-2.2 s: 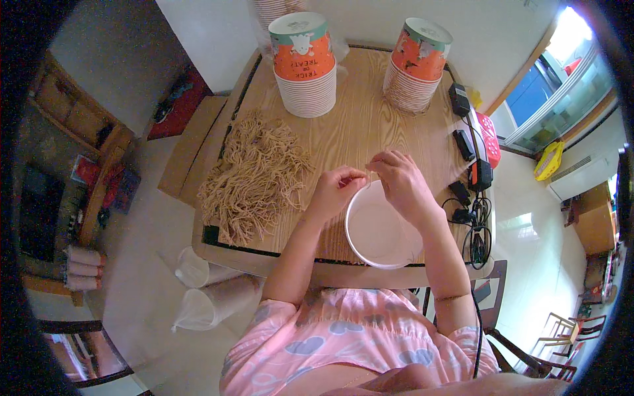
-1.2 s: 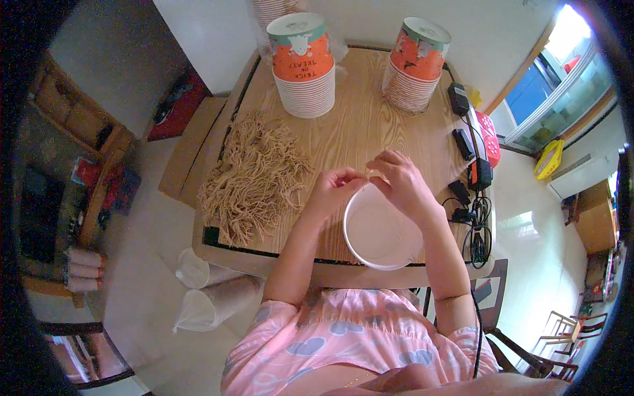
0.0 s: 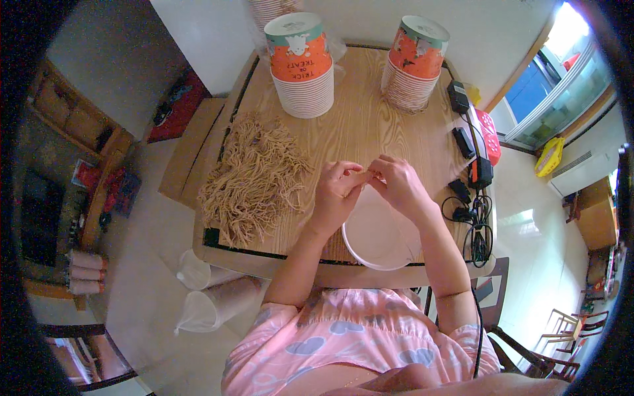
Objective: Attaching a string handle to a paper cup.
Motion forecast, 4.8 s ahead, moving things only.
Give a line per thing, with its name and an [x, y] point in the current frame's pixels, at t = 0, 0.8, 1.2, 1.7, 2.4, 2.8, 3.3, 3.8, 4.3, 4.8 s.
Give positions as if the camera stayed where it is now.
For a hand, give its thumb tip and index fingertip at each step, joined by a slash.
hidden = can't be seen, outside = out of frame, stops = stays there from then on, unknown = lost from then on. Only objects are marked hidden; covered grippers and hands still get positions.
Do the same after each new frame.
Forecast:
tan twine string: [369, 174] [363, 179] [370, 174] [382, 193] [382, 195] [391, 202] [391, 204] [386, 199] [364, 173] [358, 179]
left hand: [361, 182]/[368, 175] [354, 179]/[355, 175] [364, 181]/[363, 175] [362, 179]/[362, 173] [364, 177]/[363, 174] [360, 182]/[365, 175] [358, 176]/[359, 168] [366, 181]/[366, 177] [353, 181]/[361, 170] [352, 175]/[348, 174]
right hand: [372, 179]/[373, 174] [371, 175]/[374, 174] [373, 172]/[376, 169] [376, 166]/[376, 165] [377, 169]/[370, 162] [380, 162]/[377, 161] [377, 164]/[374, 162] [377, 173]/[373, 163] [374, 171]/[377, 169] [364, 170]/[368, 168]

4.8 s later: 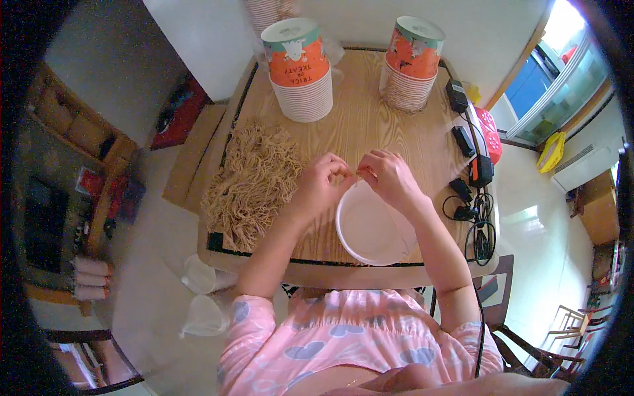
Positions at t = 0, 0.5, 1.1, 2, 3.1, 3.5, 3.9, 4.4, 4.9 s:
paper cup with white interior: [375, 223] [380, 218] [382, 267] stops
tan twine string: [358, 180] [366, 174] [385, 222] [394, 235] [396, 243] [389, 244] [389, 250] stops
left hand: [352, 177]/[348, 175] [360, 174]/[362, 173] [376, 218]/[380, 213] [375, 225]/[378, 218] [377, 219]/[376, 212] [375, 217]/[377, 210] [377, 218]/[378, 211] stops
right hand: [363, 172]/[367, 170] [372, 176]/[377, 175] [389, 227]/[391, 224] [389, 221]/[389, 220] [387, 213]/[387, 213] [384, 211]/[386, 211] [386, 214]/[386, 214] stops

